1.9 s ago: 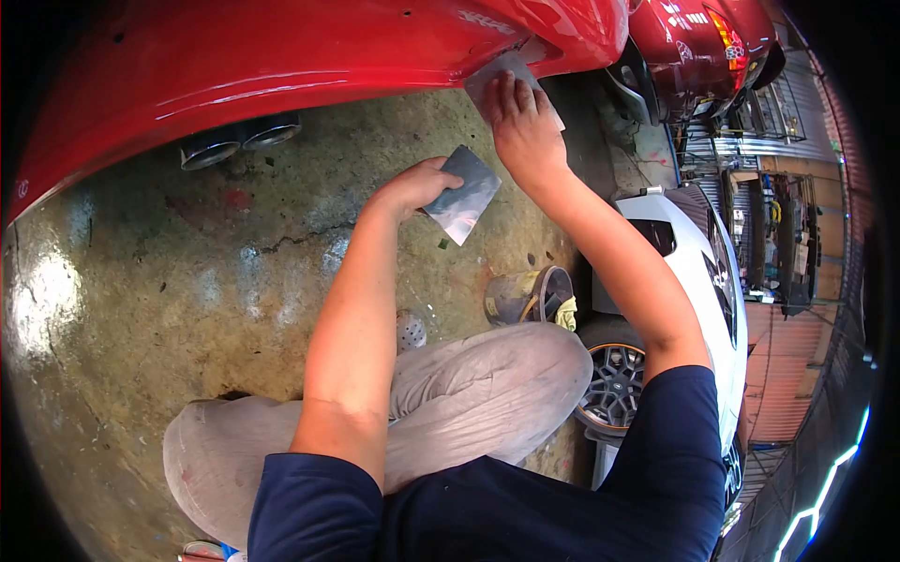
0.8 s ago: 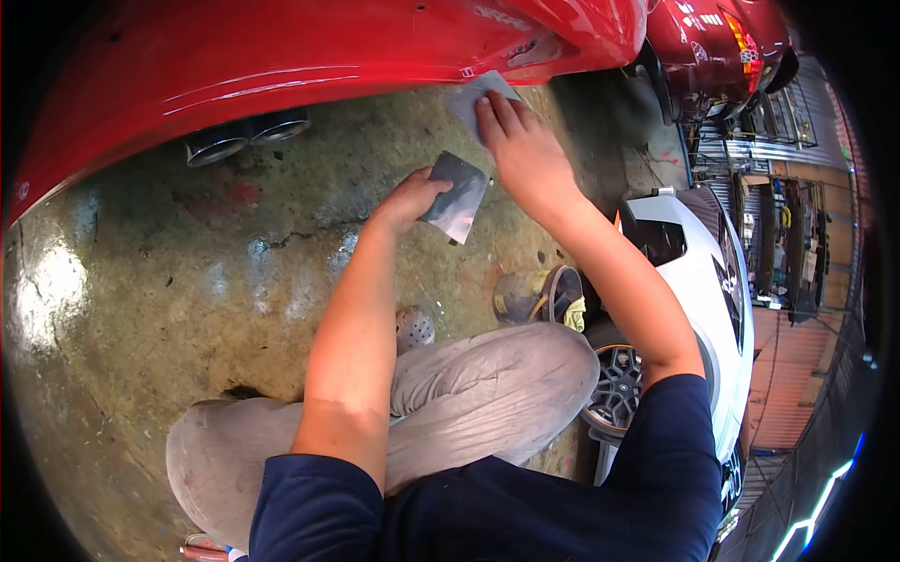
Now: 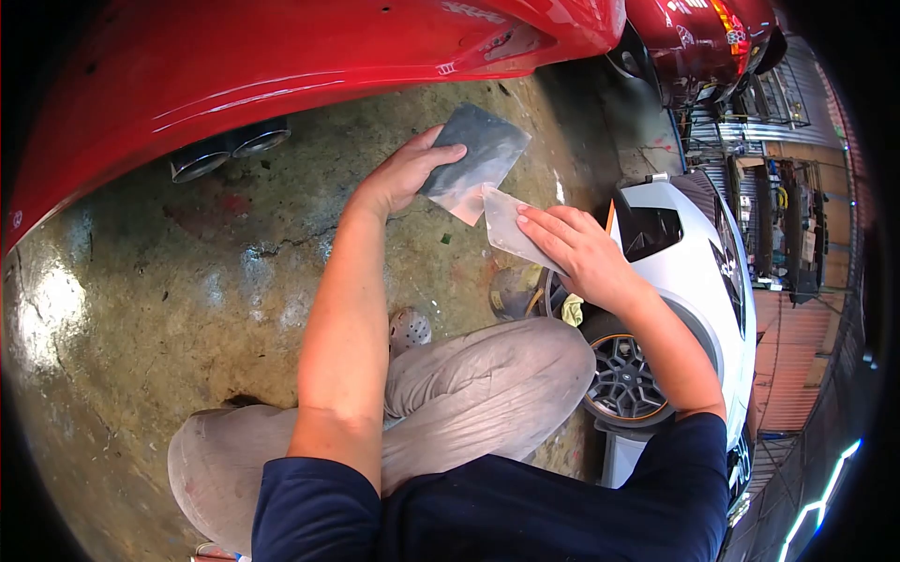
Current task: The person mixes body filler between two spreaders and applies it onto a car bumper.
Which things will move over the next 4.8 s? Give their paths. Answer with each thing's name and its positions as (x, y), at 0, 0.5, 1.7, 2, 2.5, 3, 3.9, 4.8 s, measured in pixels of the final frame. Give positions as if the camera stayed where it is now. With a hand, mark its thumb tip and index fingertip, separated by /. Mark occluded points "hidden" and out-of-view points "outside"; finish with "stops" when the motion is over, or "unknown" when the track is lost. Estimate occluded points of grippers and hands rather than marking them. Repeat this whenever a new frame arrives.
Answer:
dark blue-gray metal spreader: (472, 162) (459, 136) (514, 154) (509, 154) (451, 174) (454, 182) (442, 182) (450, 185)
light silvery spreader: (526, 232) (508, 264) (559, 234) (553, 243) (565, 179) (507, 80) (488, 89) (521, 71)
left hand: (468, 146)/(466, 131) (448, 122)/(452, 109) (507, 142)/(502, 129) (503, 140)/(501, 129) (443, 162)/(441, 155) (450, 170)/(451, 165) (440, 169)/(441, 164) (446, 173)/(445, 166)
right hand: (560, 260)/(524, 220) (551, 285)/(511, 253) (590, 266)/(561, 227) (583, 272)/(550, 237) (575, 222)/(567, 172) (503, 108)/(494, 65) (483, 111)/(477, 75) (520, 95)/(512, 50)

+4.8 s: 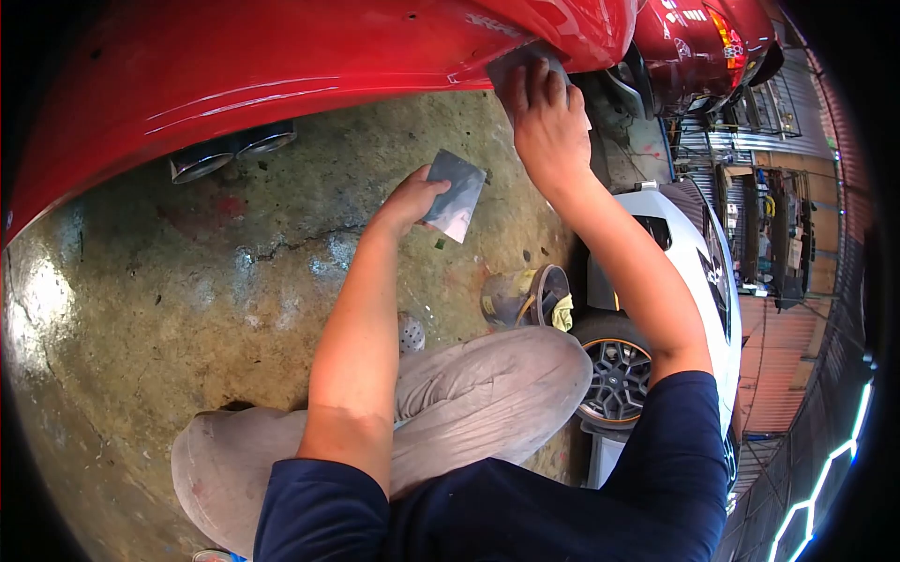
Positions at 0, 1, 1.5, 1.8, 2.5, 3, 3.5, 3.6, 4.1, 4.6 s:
dark blue-gray metal spreader: (453, 194) (446, 196) (448, 193) (466, 173) (509, 167) (531, 168) (555, 168) (548, 168) (564, 175) (579, 152)
light silvery spreader: (534, 87) (493, 107) (499, 152) (588, 220) (605, 212) (566, 233) (575, 220) (560, 242) (604, 254) (587, 277)
left hand: (450, 183)/(448, 175) (444, 186)/(442, 179) (444, 182)/(442, 174) (455, 156)/(457, 154) (505, 157)/(496, 146) (526, 162)/(523, 151) (553, 166)/(546, 154) (546, 163)/(534, 152) (564, 172)/(559, 160) (582, 140)/(564, 125)
right hand: (531, 110)/(527, 66) (491, 130)/(483, 94) (520, 182)/(500, 134) (599, 230)/(596, 204) (591, 235)/(609, 208) (561, 257)/(558, 225) (571, 250)/(567, 220) (558, 273)/(547, 245) (583, 275)/(595, 256) (605, 275)/(585, 257)

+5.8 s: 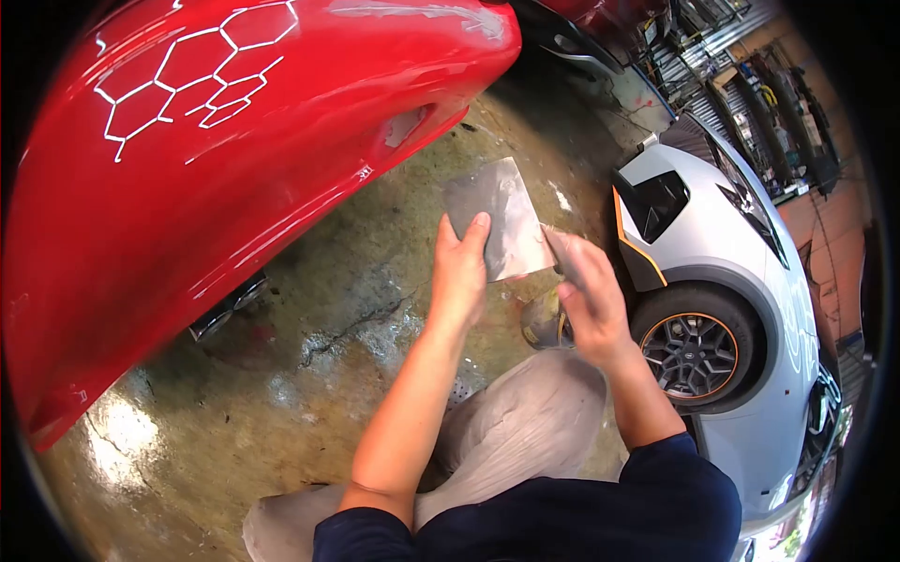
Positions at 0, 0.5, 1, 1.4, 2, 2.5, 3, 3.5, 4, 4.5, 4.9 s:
dark blue-gray metal spreader: (498, 221) (513, 230) (472, 208) (479, 232) (402, 233) (416, 229) (396, 222) (424, 232) (450, 222) (464, 228) (456, 225)
light silvery spreader: (568, 263) (589, 233) (538, 285) (552, 272) (548, 256) (492, 261) (486, 299) (527, 251) (539, 253) (515, 279) (534, 306)
left hand: (484, 215)/(483, 206) (503, 225)/(500, 216) (466, 210)/(456, 202) (464, 224)/(463, 214) (400, 239)/(394, 222) (407, 229)/(407, 214) (389, 219)/(389, 203) (410, 223)/(414, 219) (437, 218)/(437, 210) (455, 224)/(450, 219) (440, 219)/(443, 211)
right hand: (563, 289)/(563, 244) (597, 262)/(578, 228) (553, 315)/(529, 287) (555, 286)/(534, 257) (560, 272)/(550, 244) (526, 264)/(485, 256) (519, 294)/(482, 285) (525, 280)/(527, 253) (553, 268)/(527, 246) (537, 294)/(505, 281) (528, 326)/(512, 316)

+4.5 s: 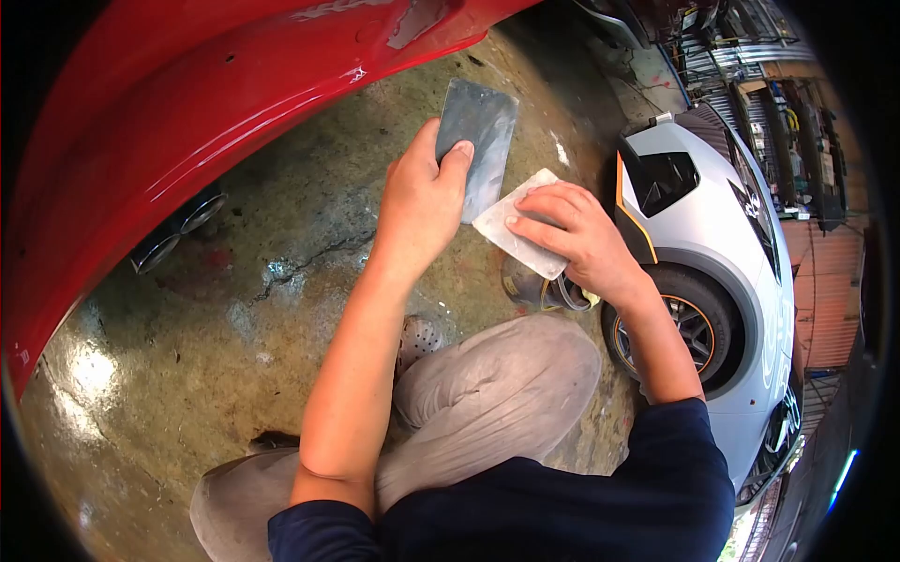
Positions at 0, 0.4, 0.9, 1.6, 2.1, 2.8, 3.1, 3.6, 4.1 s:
dark blue-gray metal spreader: (474, 149) (463, 145) (475, 151) (491, 136) (476, 106) (319, 16) (120, 34) hidden hidden
light silvery spreader: (526, 223) (555, 262) (561, 208) (566, 209) (540, 236) (543, 215) (590, 177) (547, 158) (402, 78)
left hand: (464, 141)/(457, 136) (444, 133)/(448, 126) (456, 144)/(457, 131) (485, 135)/(473, 123) (473, 111)/(459, 96) (308, 57)/(259, 4) unknown
right hand: (548, 246)/(515, 224) (539, 285)/(531, 271) (561, 231)/(545, 202) (588, 233)/(566, 201) (573, 249)/(546, 224) (568, 233)/(544, 188) (627, 215)/(582, 147) (610, 220)/(540, 136) (398, 119)/(380, 68)

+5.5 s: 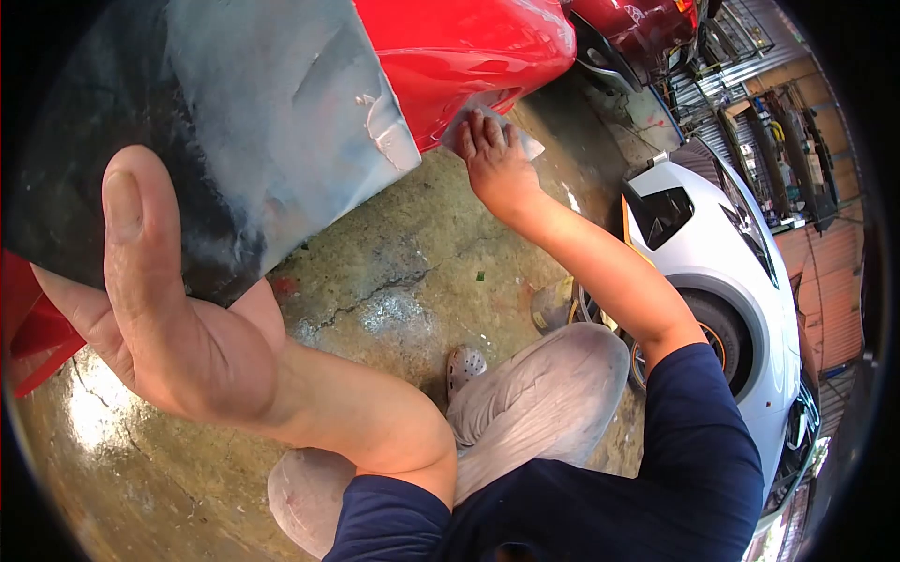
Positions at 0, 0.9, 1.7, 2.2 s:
dark blue-gray metal spreader: (211, 138) (230, 128) (208, 128) (246, 102)
light silvery spreader: (487, 133) (477, 141) (479, 154) (492, 156)
left hand: (107, 245)/(92, 197) (116, 216)/(113, 170) (108, 200)/(54, 165) (169, 156)/(100, 128)
right hand: (476, 157)/(468, 122) (467, 166)/(461, 136) (476, 177)/(461, 144) (490, 180)/(472, 147)

